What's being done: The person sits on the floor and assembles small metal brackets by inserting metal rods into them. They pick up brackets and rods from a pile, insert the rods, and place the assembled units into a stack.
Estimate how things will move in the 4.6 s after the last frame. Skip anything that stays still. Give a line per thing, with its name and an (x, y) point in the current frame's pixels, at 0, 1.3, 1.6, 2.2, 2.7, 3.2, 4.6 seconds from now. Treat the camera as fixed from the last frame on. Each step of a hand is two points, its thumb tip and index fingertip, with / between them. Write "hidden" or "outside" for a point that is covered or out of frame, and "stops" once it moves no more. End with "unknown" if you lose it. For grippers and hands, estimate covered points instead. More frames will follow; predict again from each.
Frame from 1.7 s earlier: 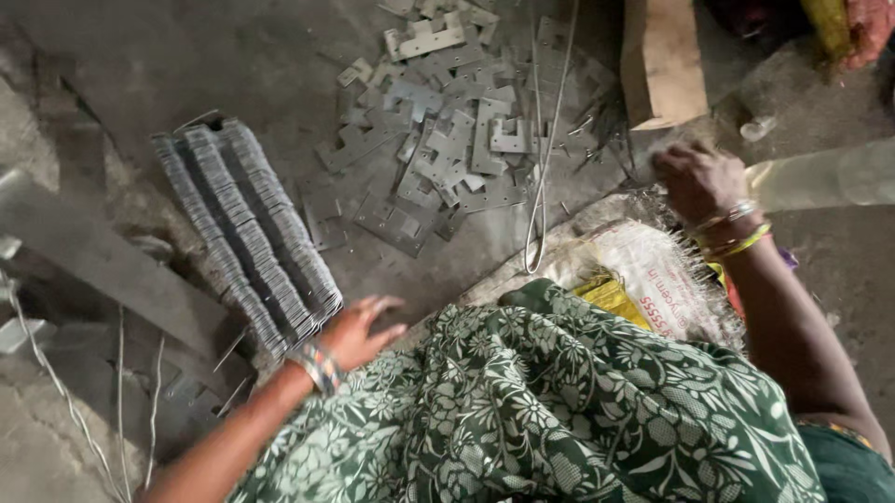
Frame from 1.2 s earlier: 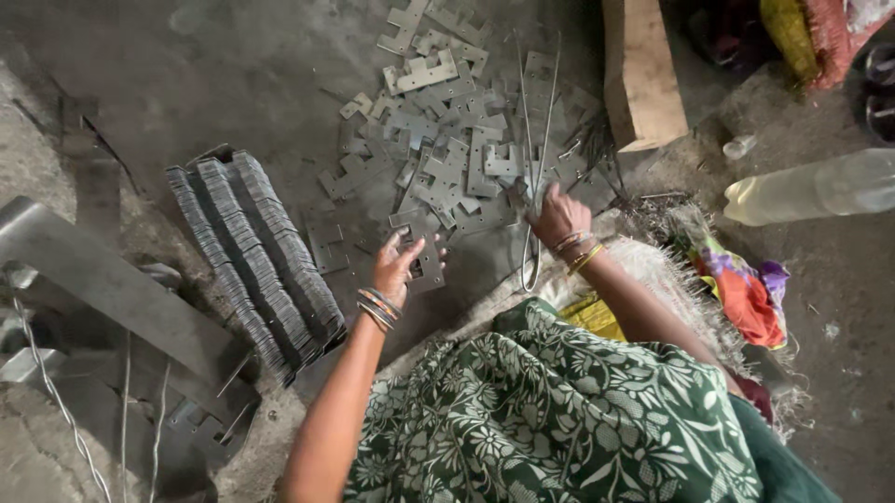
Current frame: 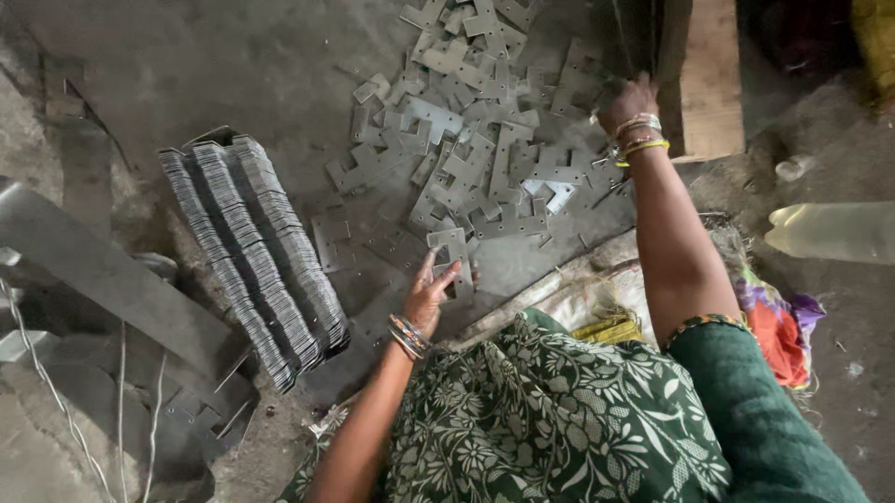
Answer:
bent wire loop: (636, 49) hidden (647, 106) stops
small bunch of metal brackets: (450, 260) (446, 238) (457, 233) (453, 232) (447, 239) (462, 244) (454, 255)
notched metal bracket: (578, 80) (576, 86) (498, 175) hidden hidden hidden hidden
left hand: (454, 270)/(444, 245) (433, 235)/(429, 212) (436, 206)/(464, 204) (457, 211)/(466, 211) (423, 219)/(449, 211) (432, 209)/(441, 197) (446, 224)/(450, 219)
right hand: (589, 105)/(604, 70) (568, 71)/(592, 51) (528, 153)/(516, 118) (539, 154)/(539, 149) (523, 137)/(504, 139) (514, 180)/(497, 168) (495, 209)/(491, 182)

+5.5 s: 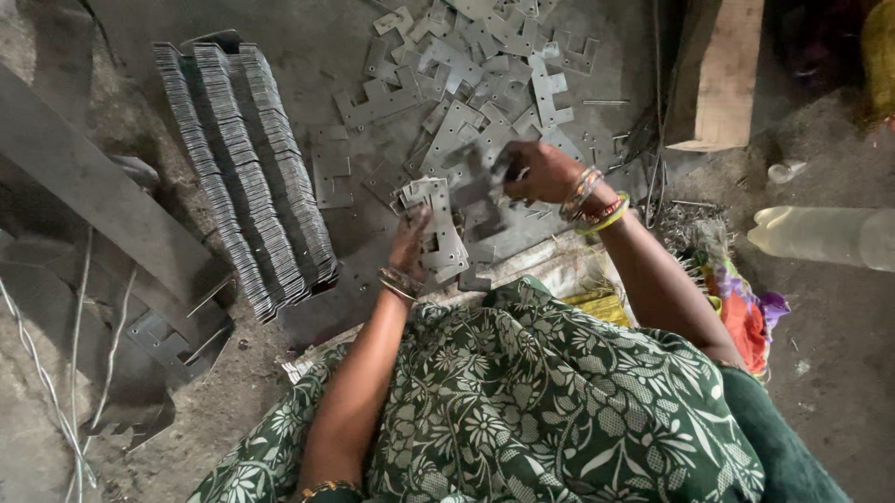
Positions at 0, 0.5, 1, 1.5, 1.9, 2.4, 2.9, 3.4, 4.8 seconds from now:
small bunch of metal brackets: (436, 228) (434, 223) (452, 225) (447, 226) (434, 226) (433, 231) (447, 232) (452, 241) (446, 250)
left hand: (430, 207)/(429, 201) (428, 208)/(427, 203) (424, 192)/(461, 196) (433, 204)/(452, 197) (405, 203)/(445, 202) (401, 208)/(449, 212) (409, 200)/(440, 198) (465, 232)/(466, 217) (419, 219)/(452, 216)
right hand: (501, 177)/(498, 157) (549, 98)/(576, 74) (536, 141)/(554, 98) (537, 165)/(540, 147) (517, 183)/(524, 167) (660, 153)/(667, 137) (544, 200)/(553, 169) (541, 211)/(545, 204) (520, 255)/(498, 235)

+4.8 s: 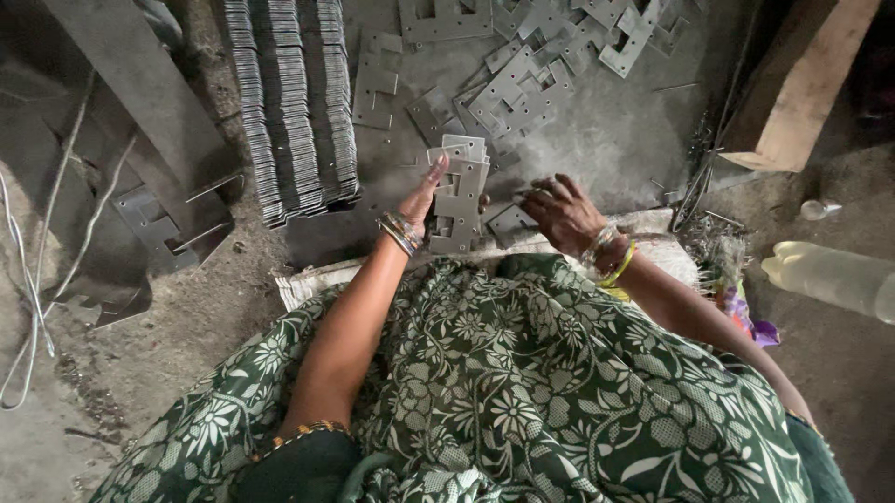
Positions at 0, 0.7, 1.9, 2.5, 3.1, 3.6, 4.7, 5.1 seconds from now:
small bunch of metal brackets: (459, 196) (467, 194) (427, 186) (450, 190) (453, 190) (448, 190) (446, 193) (428, 207)
notched metal bracket: (376, 81) (376, 81) (376, 81) (376, 81) (376, 81) (376, 81) (376, 81) (393, 88)
left hand: (442, 155)/(472, 163) (460, 171)/(465, 158) (411, 163)/(446, 169) (430, 149)/(462, 154) (439, 164)/(456, 149) (427, 168)/(440, 166) (413, 156)/(436, 157) (388, 188)/(443, 179)
right hand: (531, 219)/(515, 194) (537, 117)/(499, 95) (508, 189)/(519, 152) (542, 158)/(552, 115) (533, 104)/(573, 66) (521, 124)/(522, 87) (477, 105)/(445, 74) (426, 112)/(380, 106)

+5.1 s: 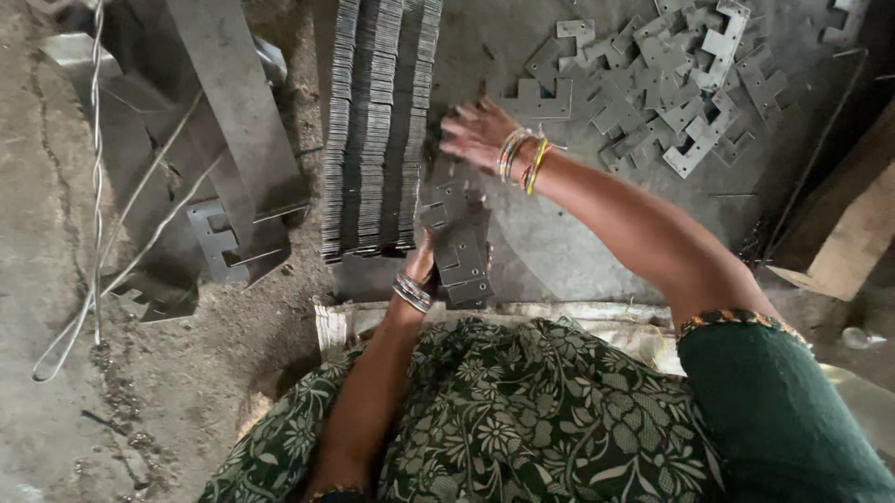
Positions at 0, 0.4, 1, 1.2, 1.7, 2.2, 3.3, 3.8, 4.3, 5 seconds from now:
small bunch of metal brackets: (459, 245) (468, 238) (486, 229) (480, 229) (508, 224) (528, 237) (538, 228) (532, 224) (547, 224) (549, 219)
notched metal bracket: (450, 137) (600, 220) (586, 205) (585, 193) hidden hidden hidden hidden hidden hidden
left hand: (425, 221)/(477, 220) (439, 217)/(477, 219) (470, 206)/(498, 216) (464, 204)/(492, 215) (501, 212)/(510, 201) (543, 237)/(550, 223) (529, 191)/(542, 162) (313, 191)/(285, 165) (298, 196)/(306, 185) (358, 242)/(342, 196)
right hand: (474, 158)/(432, 146) (572, 196)/(564, 196) (606, 197)/(596, 188) (604, 193)/(594, 180) (552, 227)/(537, 212) (532, 253)/(575, 202) (528, 249)/(554, 204) (538, 249)/(561, 202) (546, 250)/(577, 201) (548, 246)/(575, 197)

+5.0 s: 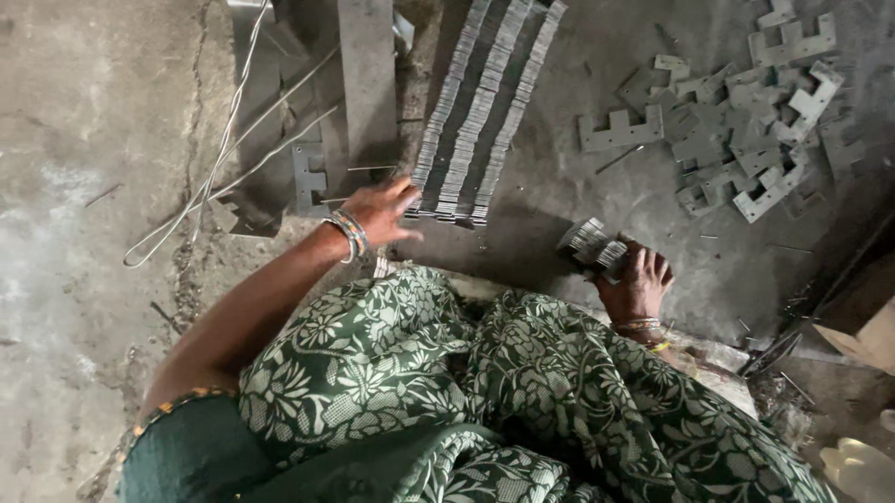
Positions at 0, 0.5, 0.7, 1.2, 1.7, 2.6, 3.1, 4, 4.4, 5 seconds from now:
small bunch of metal brackets: (594, 249) (598, 247) (600, 247) (604, 243) (610, 241) (620, 238) stops
notched metal bracket: hidden hidden hidden hidden hidden (499, 246) (487, 228) (459, 208) hidden hidden
left hand: (418, 229)/(415, 186) (407, 218)/(422, 204) (406, 217)/(426, 203) (409, 216)/(422, 208) (397, 227)/(411, 210) (436, 181)/(446, 161) (412, 213)/(430, 197) (436, 211)/(424, 198) (438, 215)/(433, 189) (441, 208)/(425, 178)
right hand: (587, 274)/(623, 235) (588, 277)/(627, 233) (588, 275)/(631, 233) (592, 276)/(636, 229) (586, 278)/(601, 251) (541, 264)/(538, 255) (514, 237)/(509, 221) (471, 222)/(457, 198) (468, 227)/(448, 200) (459, 253)/(460, 194)

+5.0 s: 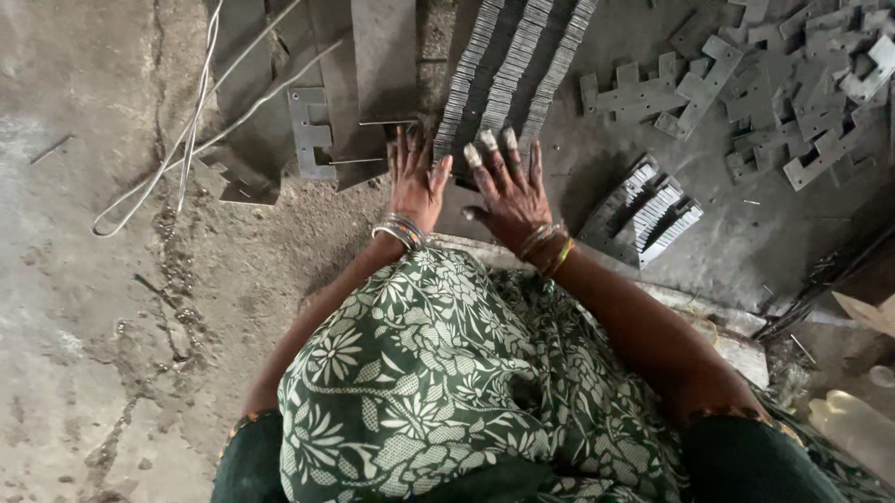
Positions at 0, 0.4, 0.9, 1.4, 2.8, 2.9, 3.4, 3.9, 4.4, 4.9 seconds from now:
notched metal bracket: hidden hidden hidden hidden (487, 135) (518, 128) (480, 145) (480, 144) (501, 127) (581, 218)
left hand: (446, 163)/(427, 127) (445, 169)/(429, 131) (450, 159)/(443, 123) (433, 182)/(445, 169) (445, 142)/(420, 104) (445, 142)/(417, 105) (443, 139)/(424, 101) (445, 136)/(426, 99) (443, 142)/(425, 106) (436, 147)/(420, 116)
right hand: (467, 214)/(470, 149) (463, 214)/(461, 159) (468, 205)/(467, 146) (606, 252)/(630, 210) (502, 191)/(515, 163) (521, 183)/(522, 163) (497, 198)/(501, 174) (499, 198)/(514, 164) (509, 189)/(516, 170) (596, 234)/(590, 224)

